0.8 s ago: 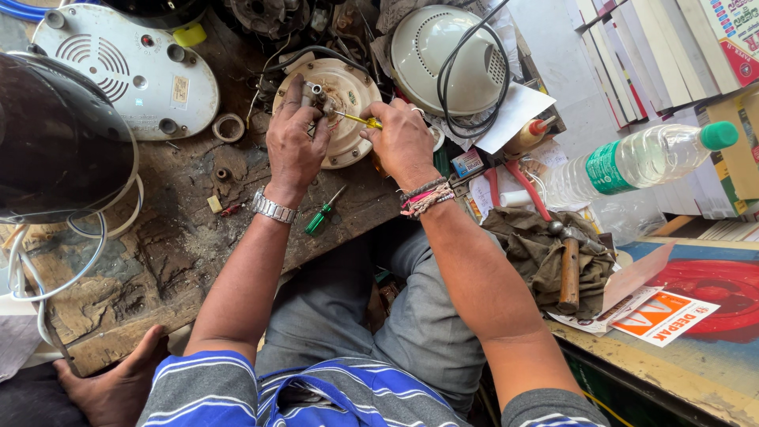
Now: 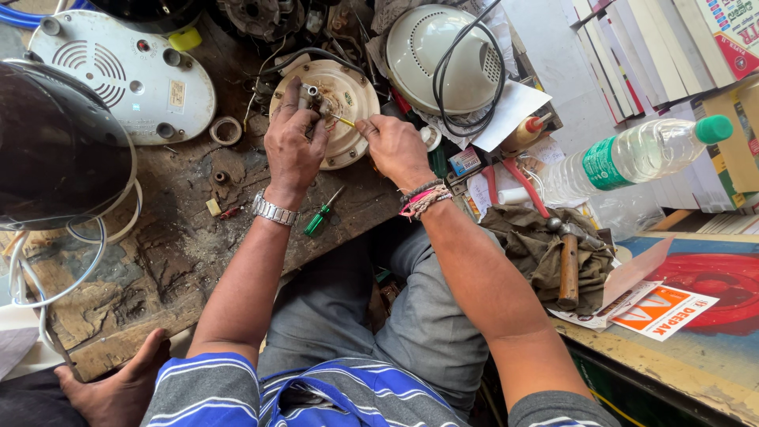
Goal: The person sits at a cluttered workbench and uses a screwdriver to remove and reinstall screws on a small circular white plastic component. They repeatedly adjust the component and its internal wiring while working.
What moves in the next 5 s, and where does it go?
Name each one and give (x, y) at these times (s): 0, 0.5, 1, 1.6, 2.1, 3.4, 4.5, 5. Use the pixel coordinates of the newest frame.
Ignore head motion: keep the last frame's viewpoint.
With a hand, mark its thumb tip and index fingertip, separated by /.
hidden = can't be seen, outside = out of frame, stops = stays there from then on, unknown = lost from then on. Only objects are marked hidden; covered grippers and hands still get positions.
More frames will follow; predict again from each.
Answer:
yellow-handled screwdriver: (355, 125) (372, 132) (370, 127) (374, 135) (366, 124) (358, 119) (385, 108) (368, 116)
left hand: (330, 114)/(321, 113) (330, 113)/(321, 111) (332, 119)/(325, 114) (331, 122)/(324, 115) (337, 111)/(327, 109) (341, 135)/(335, 128) (330, 124)/(322, 125) (330, 123)/(329, 116)
right hand: (357, 125)/(366, 129) (356, 134)/(374, 122) (366, 120)/(378, 125) (359, 132)/(375, 123) (363, 122)/(372, 124) (338, 128)/(340, 119) (366, 117)/(368, 111) (350, 127)/(351, 114)

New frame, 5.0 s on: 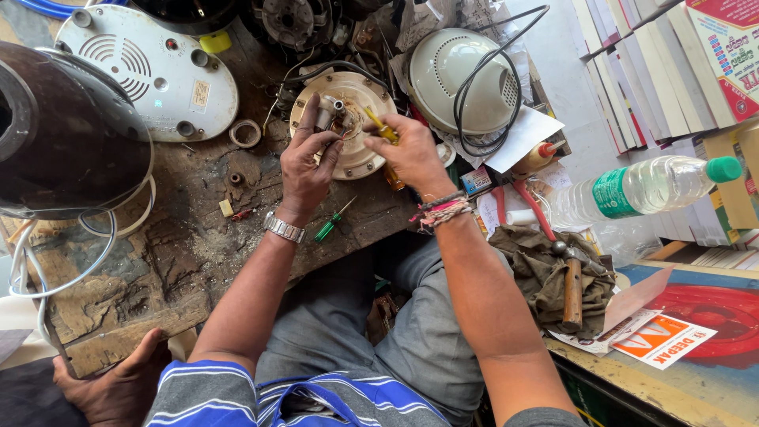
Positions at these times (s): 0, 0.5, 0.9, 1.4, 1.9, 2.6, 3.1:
yellow-handled screwdriver: (384, 129) (371, 130) (370, 131) (386, 120) (380, 120) (400, 111) (403, 111)
right hand: (366, 139)/(368, 127) (359, 138)/(363, 128) (361, 136)/(366, 126) (360, 122)/(351, 118) (353, 122)/(349, 126) (371, 107)/(372, 97) (378, 114)/(380, 103)

